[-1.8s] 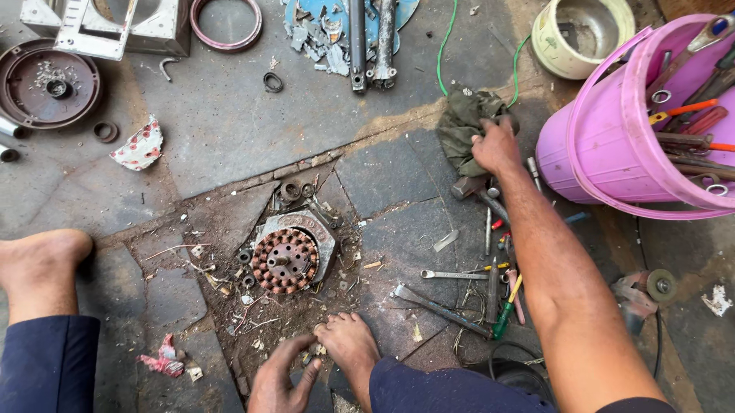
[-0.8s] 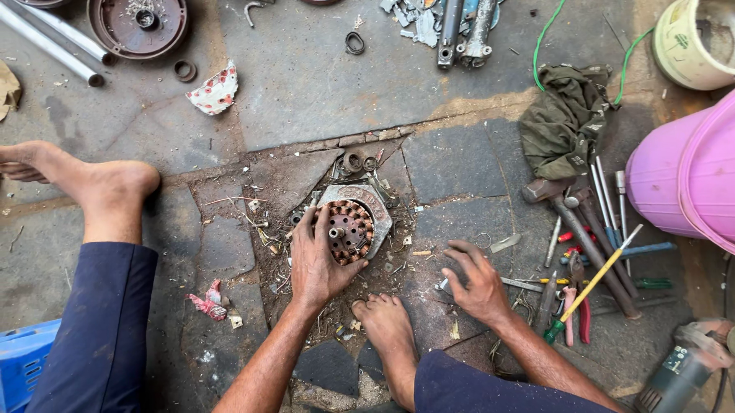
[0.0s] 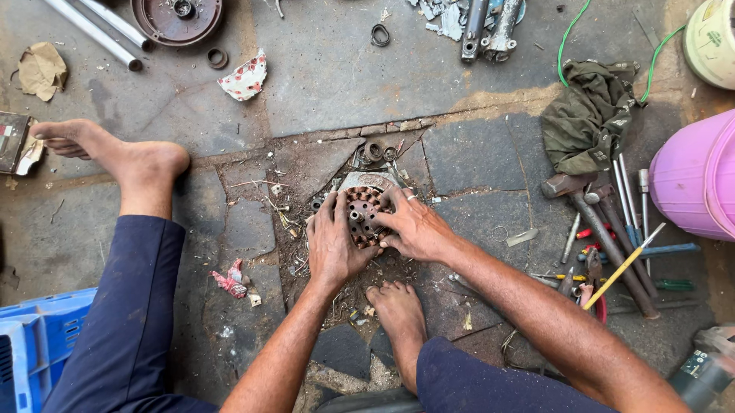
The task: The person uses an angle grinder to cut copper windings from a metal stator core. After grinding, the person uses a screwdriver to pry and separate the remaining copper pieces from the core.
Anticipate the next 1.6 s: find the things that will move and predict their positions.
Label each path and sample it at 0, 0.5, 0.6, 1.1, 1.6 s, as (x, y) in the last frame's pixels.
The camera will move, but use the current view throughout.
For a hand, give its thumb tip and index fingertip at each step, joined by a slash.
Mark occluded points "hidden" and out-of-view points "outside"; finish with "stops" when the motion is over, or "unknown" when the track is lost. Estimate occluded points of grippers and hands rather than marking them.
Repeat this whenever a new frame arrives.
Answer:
round stator with copper windings: (362, 217) (362, 216) (363, 216) (364, 217) (378, 205)
left hand: (381, 253)/(338, 193) (380, 254)/(342, 192) (380, 253)/(343, 193) (378, 249)/(340, 184) (388, 239)/(349, 173)
right hand: (386, 243)/(373, 223) (380, 238)/(380, 225) (379, 237)/(380, 227) (432, 213)/(431, 208) (484, 237)/(487, 230)

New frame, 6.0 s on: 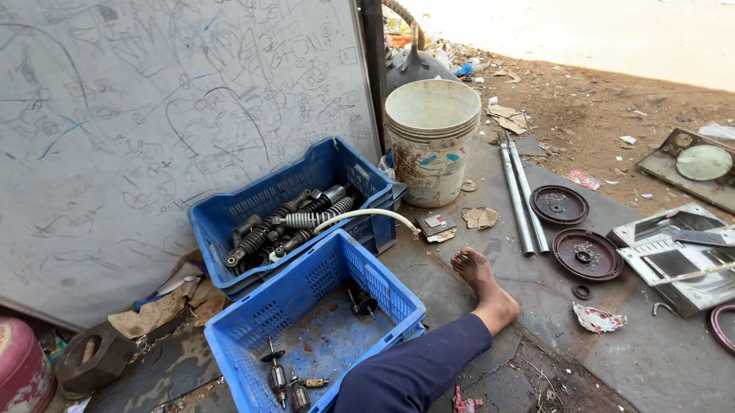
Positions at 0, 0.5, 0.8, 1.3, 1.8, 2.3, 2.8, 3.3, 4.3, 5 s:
left hand: (480, 253)/(469, 248) (470, 246)/(456, 247) (470, 245)/(457, 252) outside outside outside outside outside outside outside

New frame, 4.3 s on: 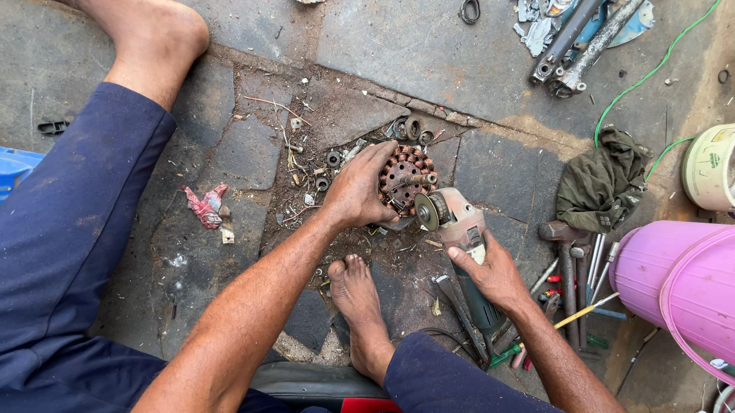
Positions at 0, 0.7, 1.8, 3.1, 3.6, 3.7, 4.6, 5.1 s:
angle grinder: (469, 245) (468, 244) (479, 254) (470, 249) (469, 249) (469, 250) (471, 260) (478, 267)
left hand: (394, 221)/(392, 140) (391, 220)/(390, 141) (391, 227)/(402, 140) (385, 226)/(408, 144) (388, 226)/(407, 145) (388, 224)/(407, 144) (385, 226)/(407, 144) (386, 226)/(398, 138)
right hand: (451, 252)/(470, 230) (450, 253)/(473, 233) (464, 259)/(477, 237) (454, 253)/(477, 233) (452, 254)/(477, 233) (453, 254)/(474, 235) (456, 263)/(474, 246) (470, 270)/(473, 260)

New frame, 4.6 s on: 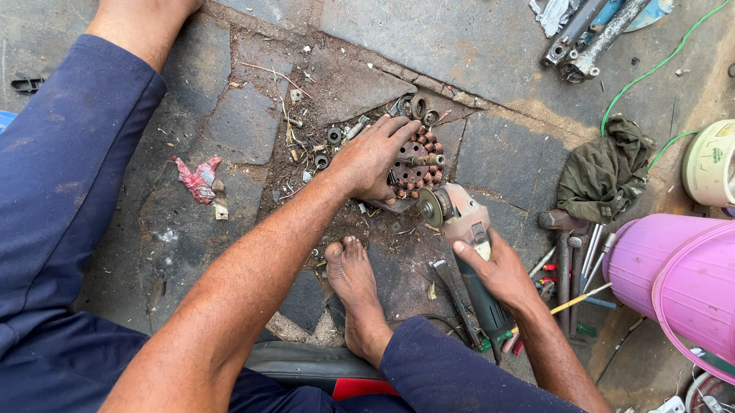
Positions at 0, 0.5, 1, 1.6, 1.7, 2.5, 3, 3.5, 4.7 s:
left hand: (387, 206)/(414, 120) (388, 206)/(405, 113) (387, 201)/(412, 118) (383, 200)/(409, 118) (383, 200)/(408, 118) (380, 196)/(407, 118) (383, 194)/(406, 118) (384, 195)/(405, 120) (384, 206)/(432, 134)
right hand: (458, 245)/(475, 229) (472, 253)/(474, 243) (458, 242)/(473, 223) (452, 235)/(473, 218) (452, 235)/(473, 218) (449, 235)/(485, 220) (448, 235)/(482, 221) (443, 238)/(468, 228) (465, 244)/(481, 226)

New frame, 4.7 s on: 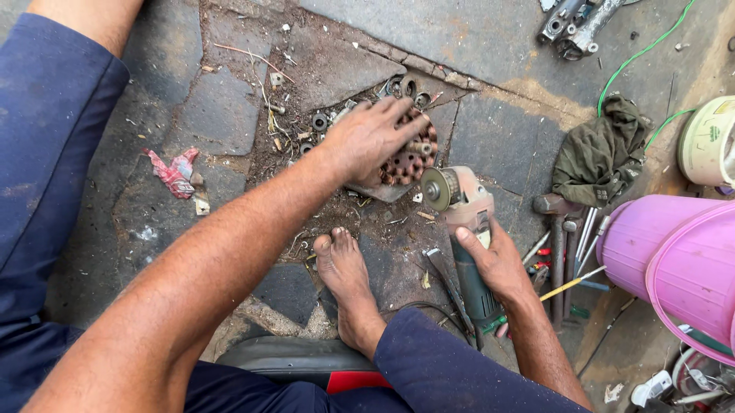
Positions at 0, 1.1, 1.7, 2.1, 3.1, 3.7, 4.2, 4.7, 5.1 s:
angle grinder: (473, 229) (459, 222) (457, 223) (456, 224) (472, 236) (464, 225) stops
left hand: (375, 191)/(425, 115) (384, 194)/(412, 110) (383, 191)/(409, 110) (380, 190)/(409, 111) (381, 199)/(416, 117) (382, 192)/(419, 115) (383, 192)/(420, 115) (382, 193)/(417, 113) (380, 192)/(407, 105)
right hand: (459, 230)/(475, 210) (445, 225)/(475, 210) (441, 228)/(472, 212) (438, 229)/(467, 214) (460, 237)/(476, 221) (450, 230)/(475, 213) (447, 228)/(465, 210) stops

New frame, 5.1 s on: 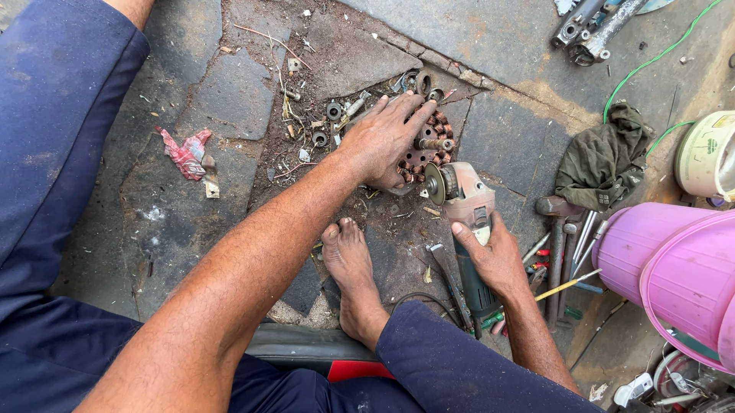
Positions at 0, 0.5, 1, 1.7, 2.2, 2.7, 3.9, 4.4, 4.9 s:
angle grinder: (472, 223) (475, 227) (485, 237) (480, 225) (479, 222) (478, 220) (490, 235) (488, 232) (480, 221)
left hand: (394, 185)/(429, 98) (394, 184)/(426, 101) (382, 190)/(437, 105) (393, 186)/(423, 102) (392, 188)/(421, 104) (391, 190)/(420, 105) (408, 195)/(420, 102) (387, 191)/(438, 109) (392, 191)/(438, 109)
right hand: (455, 227)/(483, 214) (458, 232)/(483, 225) (475, 237)/(489, 223) (468, 225)/(483, 211) (466, 224)/(486, 210) (463, 223)/(489, 208) (482, 234)/(490, 221) (477, 233)/(489, 220) (466, 223)/(488, 208)

